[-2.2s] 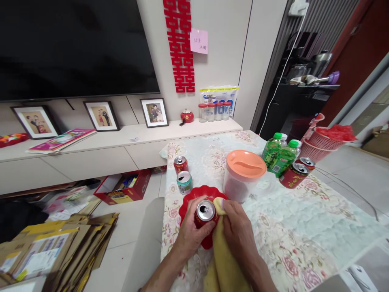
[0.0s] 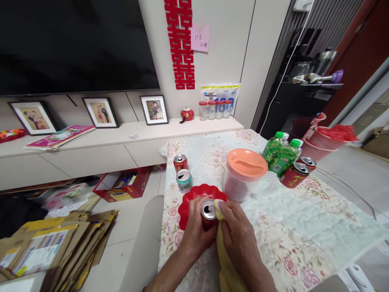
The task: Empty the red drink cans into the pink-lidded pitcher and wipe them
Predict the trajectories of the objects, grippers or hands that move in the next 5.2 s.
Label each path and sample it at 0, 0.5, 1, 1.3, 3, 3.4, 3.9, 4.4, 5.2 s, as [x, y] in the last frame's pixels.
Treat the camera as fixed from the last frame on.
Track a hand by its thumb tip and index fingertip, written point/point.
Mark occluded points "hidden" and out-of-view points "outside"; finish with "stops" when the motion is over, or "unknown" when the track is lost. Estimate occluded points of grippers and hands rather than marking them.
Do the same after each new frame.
red drink can: [209, 213] [210, 214] [193, 204] [201, 211] [327, 180] [323, 174] [318, 177] [311, 180] [311, 180]
yellow cloth: [225, 260] [229, 261] [226, 257] [242, 245] hidden hidden hidden hidden [227, 237]
left hand: [217, 221]/[209, 199] [217, 220]/[207, 199] [202, 207]/[184, 187] [210, 216]/[193, 191] unknown
right hand: [227, 217]/[216, 206] [222, 213]/[214, 212] [214, 229]/[209, 209] [210, 234]/[220, 200] [321, 182]/[327, 183] [316, 178]/[321, 178] unknown

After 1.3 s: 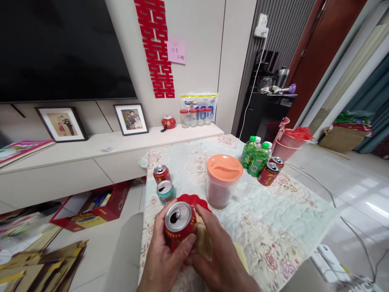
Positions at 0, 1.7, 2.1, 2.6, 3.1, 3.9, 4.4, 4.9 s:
red drink can: [181, 225] [290, 177] [287, 172] [284, 175] [279, 177] stops
red drink can: [162, 174] [162, 174] [162, 174] [162, 174] [162, 174] [163, 175] [161, 179] [174, 214]
yellow cloth: [222, 253] hidden hidden hidden hidden [210, 247] [210, 247] [218, 255]
right hand: [193, 248]/[200, 209] [289, 178]/[294, 177] [286, 174]/[290, 173] unknown

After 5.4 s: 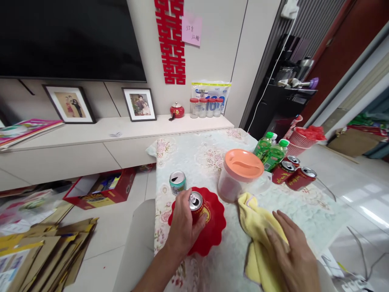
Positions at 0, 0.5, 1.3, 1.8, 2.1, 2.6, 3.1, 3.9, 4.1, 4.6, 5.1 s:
yellow cloth: [263, 242] [267, 253] stops
clear pitcher with pink lid: [239, 175] [239, 176] [247, 183] [236, 192] [229, 198] [225, 199] [220, 198] [215, 197] [214, 197] [213, 196] [209, 197]
right hand: [268, 232]/[270, 214] [268, 179]/[261, 180] [280, 175]/[288, 190] [260, 179]/[269, 187] [250, 184]/[260, 191] [245, 183]/[259, 191] [239, 181]/[252, 188] [232, 182]/[251, 185] [234, 181]/[251, 185] [231, 180]/[249, 185] [228, 181]/[247, 183]

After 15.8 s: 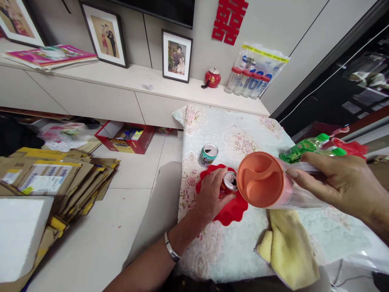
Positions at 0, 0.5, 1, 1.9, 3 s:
right hand: [294, 171]/[320, 183] [293, 171]/[317, 180] [292, 172]/[315, 180] [293, 173]/[316, 181] [290, 172]/[312, 179]

